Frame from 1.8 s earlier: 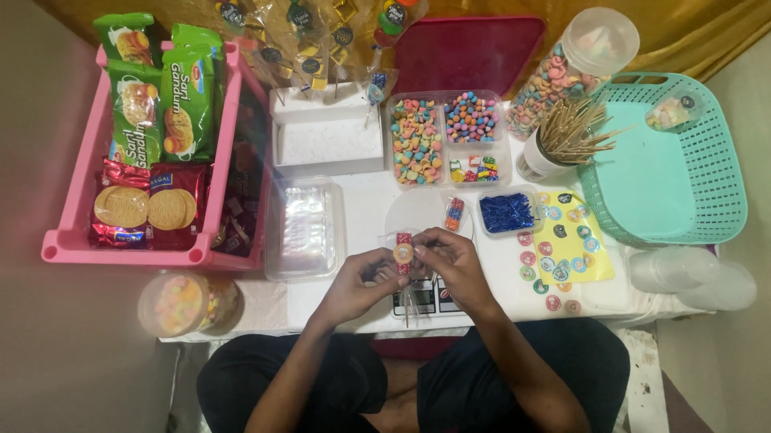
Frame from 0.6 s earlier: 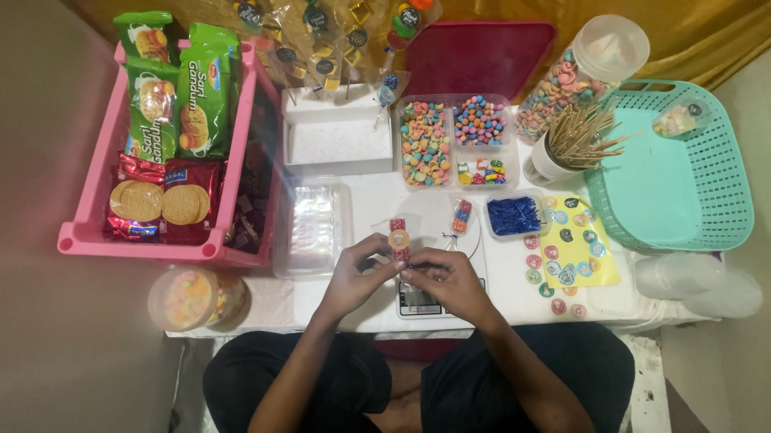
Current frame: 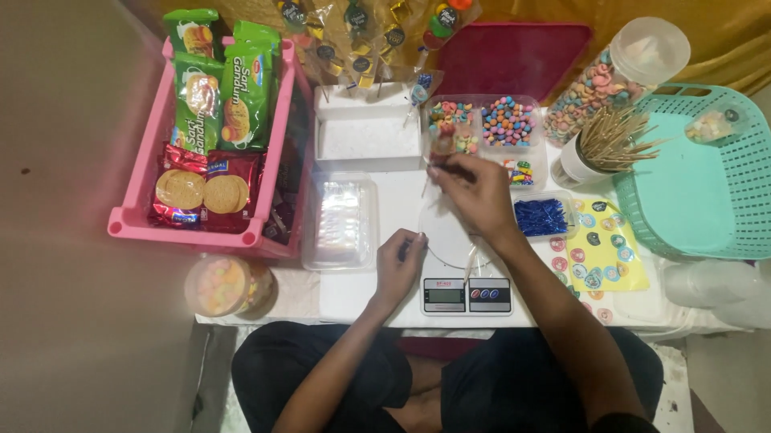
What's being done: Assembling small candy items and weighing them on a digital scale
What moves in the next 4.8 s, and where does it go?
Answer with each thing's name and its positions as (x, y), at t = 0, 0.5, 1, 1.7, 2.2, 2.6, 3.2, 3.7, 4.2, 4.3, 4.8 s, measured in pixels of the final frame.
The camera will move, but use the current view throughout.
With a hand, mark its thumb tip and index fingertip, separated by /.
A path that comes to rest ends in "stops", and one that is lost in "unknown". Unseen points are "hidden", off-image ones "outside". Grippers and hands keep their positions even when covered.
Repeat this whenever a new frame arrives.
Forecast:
wrapped red candy skewer with orange label: (442, 142) (376, 78) (379, 80) stops
right hand: (428, 174)/(434, 169) (376, 101)/(373, 97) (379, 101)/(377, 101) (379, 108)/(376, 108) (381, 114)/(387, 104) (399, 180)/(399, 160) (413, 96)/(425, 67) (422, 90)/(426, 83) (419, 96)/(424, 76) (421, 95)/(427, 73) (519, 177)/(512, 172)

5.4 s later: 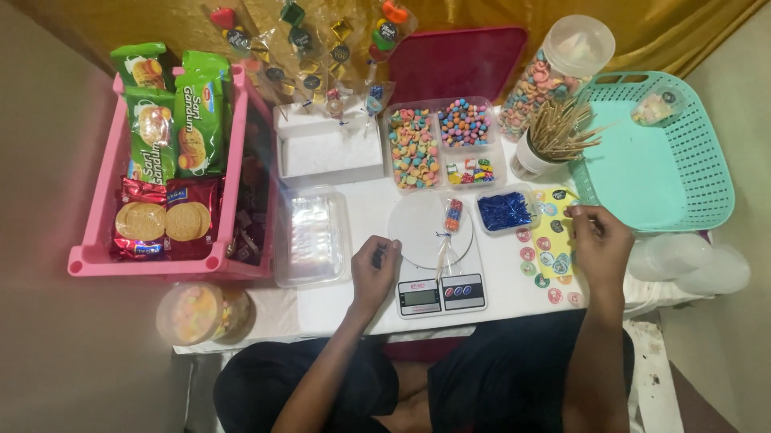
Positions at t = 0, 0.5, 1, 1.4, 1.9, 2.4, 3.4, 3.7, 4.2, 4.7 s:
dark round sticker: (557, 226) (557, 226) (557, 226) (557, 226) (557, 226) (557, 226) (557, 226) (557, 227) (559, 216) (537, 206)
right hand: (579, 210)/(571, 212) (562, 229)/(565, 218) (558, 230)/(561, 221) (560, 229)/(561, 224) (560, 225)/(560, 219) (560, 224)/(558, 219) (564, 231)/(560, 221) (566, 231)/(558, 227) (563, 220)/(559, 210) (543, 211)/(546, 202)

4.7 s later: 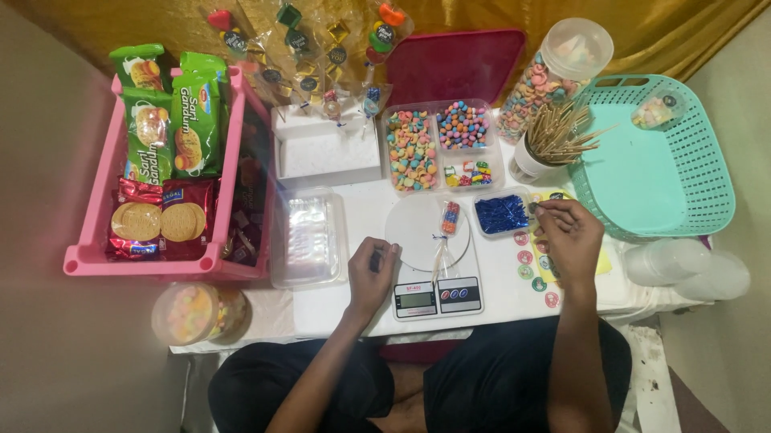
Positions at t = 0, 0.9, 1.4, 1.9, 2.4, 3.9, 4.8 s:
wrapped red, blue and orange candy skewer: (449, 218) (445, 221) (434, 238) (412, 259) (416, 251) stops
dark round sticker: (534, 208) (462, 221) (446, 232) (420, 250) (414, 249) stops
left hand: (397, 245)/(392, 254) (441, 243)/(430, 241) (428, 260)/(419, 255) (409, 272)/(415, 257) (413, 263)/(409, 260) stops
right hand: (539, 214)/(542, 205) (467, 224)/(468, 217) (450, 235)/(449, 230) (425, 250)/(422, 244) (420, 252)/(420, 249) (420, 253)/(427, 244) (415, 256)/(423, 233)

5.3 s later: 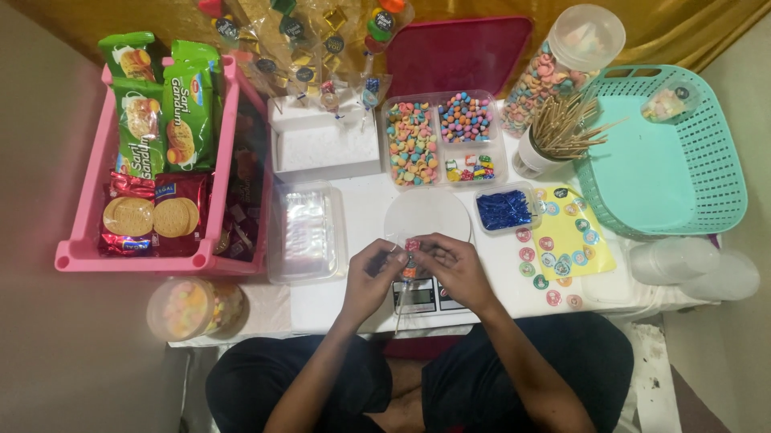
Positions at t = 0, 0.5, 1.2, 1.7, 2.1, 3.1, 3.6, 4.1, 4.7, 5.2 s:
wrapped red, blue and orange candy skewer: (411, 259) (409, 260) (408, 262) (408, 262) (411, 268) (394, 243) (400, 241) (394, 183) (289, 96) (293, 93)
dark round sticker: (410, 260) (408, 261) (408, 263) (408, 264) (411, 269) (394, 244) (401, 241) (395, 185) (289, 99) (293, 95)
left hand: (409, 257)/(407, 257) (402, 255)/(402, 262) (401, 257)/(404, 258) (402, 258)/(404, 259) (405, 264)/(407, 264) (382, 244)/(387, 235) (386, 244)/(390, 236) (384, 236)/(389, 244) stops
right hand: (412, 256)/(409, 240) (414, 264)/(409, 238) (416, 261)/(410, 242) (416, 261)/(409, 246) (416, 261)/(416, 260) (400, 277)/(401, 268) (402, 270)/(405, 265) (384, 205)/(385, 199) (307, 118)/(299, 112) (308, 115)/(300, 109)

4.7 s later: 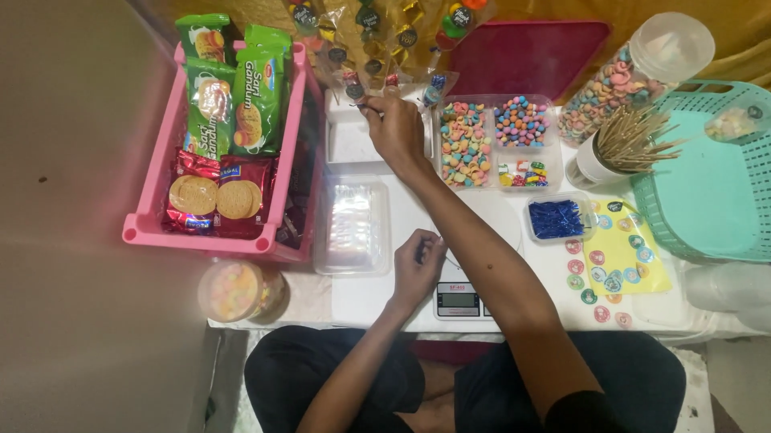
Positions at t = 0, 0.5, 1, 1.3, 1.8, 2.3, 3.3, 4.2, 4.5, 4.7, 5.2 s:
left hand: (442, 239)/(444, 247) (442, 241)/(444, 247) (442, 245)/(439, 255) (444, 246)/(440, 256) (441, 250)/(437, 256) (439, 248)/(439, 249) (442, 242)/(435, 229) stops
right hand: (369, 112)/(361, 106) (371, 109)/(364, 103) (370, 113)/(363, 111) (369, 114)/(365, 114) (372, 116)/(370, 114) (366, 142)/(375, 126) (514, 254)/(520, 245) (523, 255)/(525, 246) stops

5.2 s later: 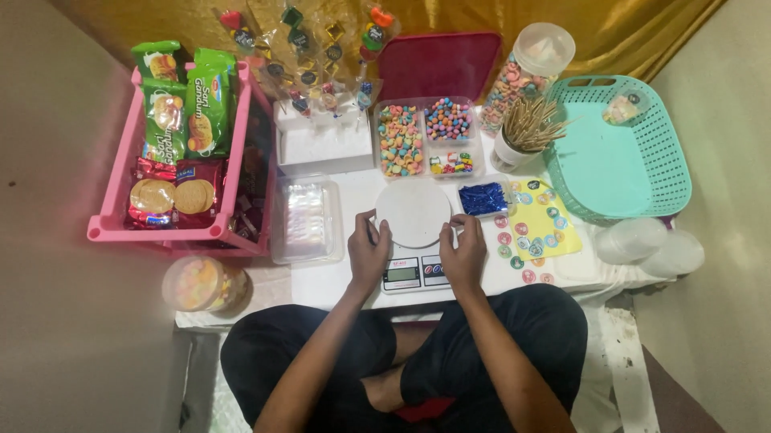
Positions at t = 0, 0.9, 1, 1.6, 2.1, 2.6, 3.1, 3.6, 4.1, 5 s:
small clear plastic cup with hinged lid: (642, 236) (646, 231) (644, 230) (678, 231) (629, 201) (430, 205) (397, 217) (402, 219) stops
left hand: (383, 224)/(377, 215) (384, 226)/(377, 215) (384, 226)/(377, 216) (382, 227)/(375, 217) (381, 228)/(374, 218) (380, 222)/(375, 223) (405, 237)/(386, 202) (404, 236)/(389, 208) stops
right hand: (448, 226)/(452, 220) (626, 216)/(660, 219) (623, 224)/(661, 219) (656, 221)/(703, 220) (602, 200)/(658, 195) (422, 219)/(442, 185) (402, 230)/(404, 204) (421, 225)/(406, 196) (445, 204)/(438, 192) (545, 96)/(543, 95)

